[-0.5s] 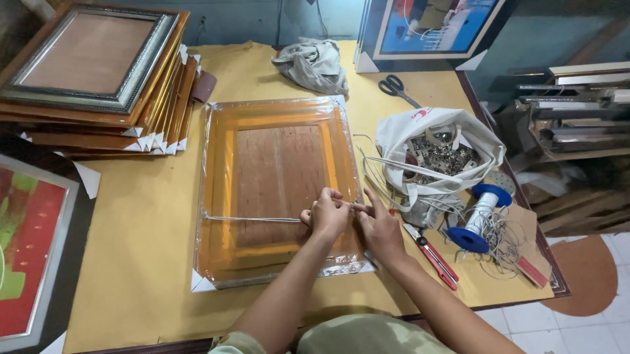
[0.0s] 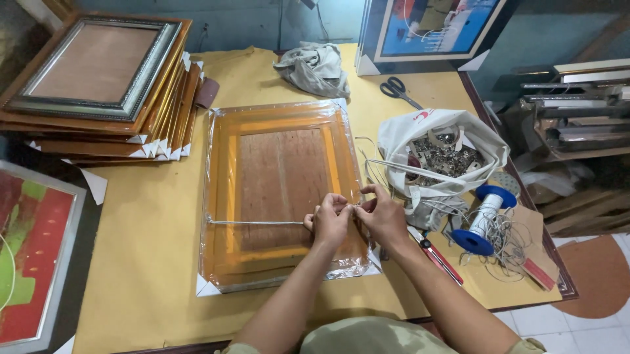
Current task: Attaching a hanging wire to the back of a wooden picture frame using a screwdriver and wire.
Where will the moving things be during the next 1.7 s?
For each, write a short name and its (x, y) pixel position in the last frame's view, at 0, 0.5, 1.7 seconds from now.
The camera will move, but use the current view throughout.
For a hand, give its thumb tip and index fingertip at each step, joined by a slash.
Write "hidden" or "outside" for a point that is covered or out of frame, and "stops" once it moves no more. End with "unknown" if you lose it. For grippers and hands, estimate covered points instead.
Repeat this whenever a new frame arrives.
left hand: (351, 207)/(345, 203) (360, 223)/(352, 214) (338, 232)/(327, 206)
right hand: (355, 211)/(361, 193) (363, 204)/(364, 198) (363, 222)/(366, 209)

